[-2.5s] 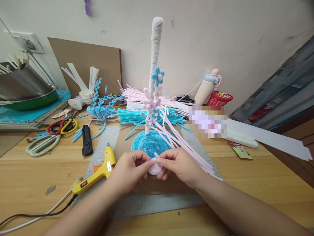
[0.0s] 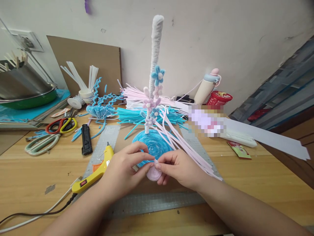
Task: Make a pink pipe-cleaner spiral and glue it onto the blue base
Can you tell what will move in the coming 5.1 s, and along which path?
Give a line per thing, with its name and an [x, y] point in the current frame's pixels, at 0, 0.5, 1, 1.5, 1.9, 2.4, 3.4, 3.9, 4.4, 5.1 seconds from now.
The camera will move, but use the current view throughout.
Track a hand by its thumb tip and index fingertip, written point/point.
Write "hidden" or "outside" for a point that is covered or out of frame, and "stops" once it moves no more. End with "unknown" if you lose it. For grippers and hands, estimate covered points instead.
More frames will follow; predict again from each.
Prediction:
pink pipe-cleaner spiral: [154, 172] [155, 166] [155, 165] [152, 162] [155, 181] [161, 193] [160, 196] [160, 195] [161, 198] [155, 181]
yellow hot glue gun: [100, 170] [100, 170] [100, 170] [103, 170] [92, 180] [96, 233] [105, 226] [103, 226] [102, 226] [99, 163]
left hand: [151, 163]/[155, 161] [156, 161]/[153, 161] [154, 160]/[154, 161] [101, 176]/[97, 166] [96, 186]/[94, 169] outside/[116, 209] outside/[121, 214] outside/[118, 213] outside/[119, 208] [95, 170]/[95, 161]
right hand: [153, 165]/[155, 172] [155, 161]/[154, 167] [156, 161]/[153, 166] [157, 161]/[154, 165] [158, 173]/[157, 178] [163, 183]/[161, 189] [163, 184]/[161, 190] [163, 184]/[160, 191] [163, 186]/[161, 194] [158, 173]/[156, 179]

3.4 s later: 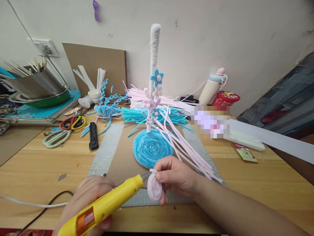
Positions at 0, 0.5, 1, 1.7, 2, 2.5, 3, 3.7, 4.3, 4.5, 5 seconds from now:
pink pipe-cleaner spiral: [154, 187] [154, 187] [155, 190] [151, 175] [151, 166] [157, 151] [153, 154] stops
yellow hot glue gun: [104, 206] [103, 206] [102, 206] [104, 158] [101, 160] stops
left hand: [112, 224]/[118, 199] [110, 221]/[117, 199] [111, 219]/[118, 195] [100, 163]/[100, 155] [140, 163]/[138, 159] [161, 150]/[157, 152] [156, 151]/[152, 156] [157, 154]/[154, 159] [156, 156]/[154, 160] [156, 155]/[154, 160] [155, 157]/[155, 152]
right hand: [157, 177]/[156, 183] [157, 177]/[155, 184] [157, 179]/[156, 186] [154, 167]/[153, 173] [155, 161]/[152, 167] [161, 151]/[157, 153] [158, 151]/[154, 157] [160, 153]/[160, 152] [160, 155]/[157, 156] stops

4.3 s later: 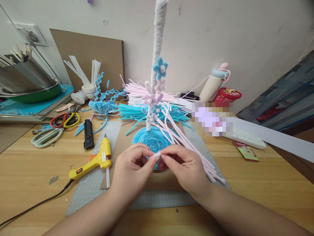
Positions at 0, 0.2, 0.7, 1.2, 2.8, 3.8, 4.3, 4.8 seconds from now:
pink pipe-cleaner spiral: [156, 157] [156, 157] [156, 156] [154, 156] [193, 122] [195, 121] [161, 159] [159, 159]
long pink pipe cleaner: hidden hidden hidden hidden [172, 135] [145, 138] [124, 141] [105, 156]
left hand: [158, 157]/[156, 162] [158, 156]/[156, 161] [156, 159]/[157, 153] [156, 157]/[155, 149] [169, 136]/[170, 132] unknown
right hand: [163, 156]/[160, 158] [163, 158]/[158, 158] [164, 157]/[159, 158] [162, 157]/[157, 157] [198, 121]/[195, 121] [201, 118]/[198, 119] [168, 160]/[164, 162] [169, 163]/[161, 162]

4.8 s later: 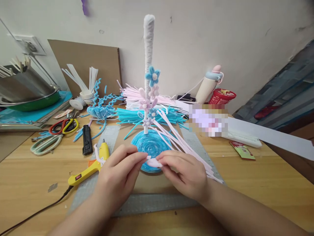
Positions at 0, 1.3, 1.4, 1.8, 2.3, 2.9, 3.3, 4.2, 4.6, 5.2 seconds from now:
pink pipe-cleaner spiral: [155, 163] [150, 167] [149, 167] [151, 166] [151, 168] [151, 168] [152, 168] [152, 166] [152, 166] [151, 168]
long pink pipe cleaner: [102, 162] [105, 166] [105, 166] [104, 167] [104, 165] [104, 165] [104, 165] [102, 165] [107, 163] [111, 165]
left hand: [140, 159]/[148, 157] [144, 161]/[151, 162] [144, 162]/[152, 163] [146, 162]/[152, 165] [147, 165]/[152, 168] [145, 163]/[148, 166] [145, 164]/[150, 168] [144, 160]/[145, 158] [148, 166]/[151, 169] [147, 169]/[152, 170]
right hand: [164, 167]/[157, 166] [153, 166]/[153, 168] [153, 166]/[153, 168] [156, 165]/[153, 168] [155, 166]/[153, 171] [152, 166]/[153, 167] [153, 165]/[154, 165] [154, 159]/[156, 163] [154, 166]/[153, 168] [164, 172]/[152, 165]

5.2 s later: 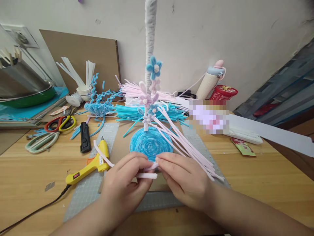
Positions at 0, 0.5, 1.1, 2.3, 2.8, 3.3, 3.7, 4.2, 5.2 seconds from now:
pink pipe-cleaner spiral: [153, 167] [151, 166] [151, 166] [142, 151] [141, 148] [142, 150] [147, 154] [151, 158] [153, 162]
long pink pipe cleaner: [110, 164] [109, 164] [109, 164] [103, 155] [109, 152] [124, 151] [109, 153] [110, 156] [113, 158]
left hand: [148, 168]/[153, 168] [147, 168]/[152, 170] [148, 168]/[151, 171] [140, 148]/[137, 151] [139, 147]/[134, 152] [140, 147]/[137, 154] [146, 152]/[139, 161] [150, 156]/[145, 165] [152, 162]/[149, 169]
right hand: [166, 170]/[154, 163] [165, 170]/[153, 164] [165, 169]/[152, 166] [174, 142]/[161, 146] [154, 159]/[152, 160] [158, 158]/[157, 159] [160, 156]/[160, 156] [159, 154]/[159, 155] [156, 158]/[155, 160]

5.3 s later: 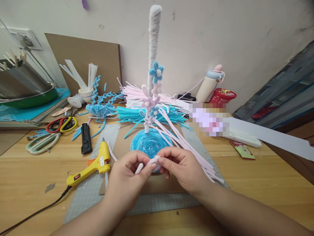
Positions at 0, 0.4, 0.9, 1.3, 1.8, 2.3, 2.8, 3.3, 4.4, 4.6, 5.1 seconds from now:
pink pipe-cleaner spiral: [155, 164] [154, 165] [153, 164] [153, 159] [163, 143] [162, 147] [154, 161] [153, 163] [160, 149] [171, 136] [161, 166]
long pink pipe cleaner: [115, 159] [115, 159] [115, 161] [114, 162] [133, 148] [28, 195] [105, 161] [111, 160] [18, 160] [128, 143] [143, 148]
left hand: [155, 163]/[152, 168] [157, 164]/[154, 170] [153, 165]/[154, 170] [155, 162]/[154, 162] [149, 150]/[143, 145] [111, 154]/[113, 156] [147, 150]/[149, 154] [149, 159]/[154, 161] [119, 143]/[123, 142] [158, 145]/[160, 151] [94, 172]/[93, 162]
right hand: [158, 160]/[157, 162] [157, 162]/[157, 166] [159, 163]/[156, 168] [158, 157]/[156, 161] [167, 140]/[166, 143] [164, 145]/[164, 146] [157, 158]/[156, 161] [157, 161]/[155, 165] [164, 147]/[162, 149] [176, 135]/[173, 136] [172, 167]/[166, 168]

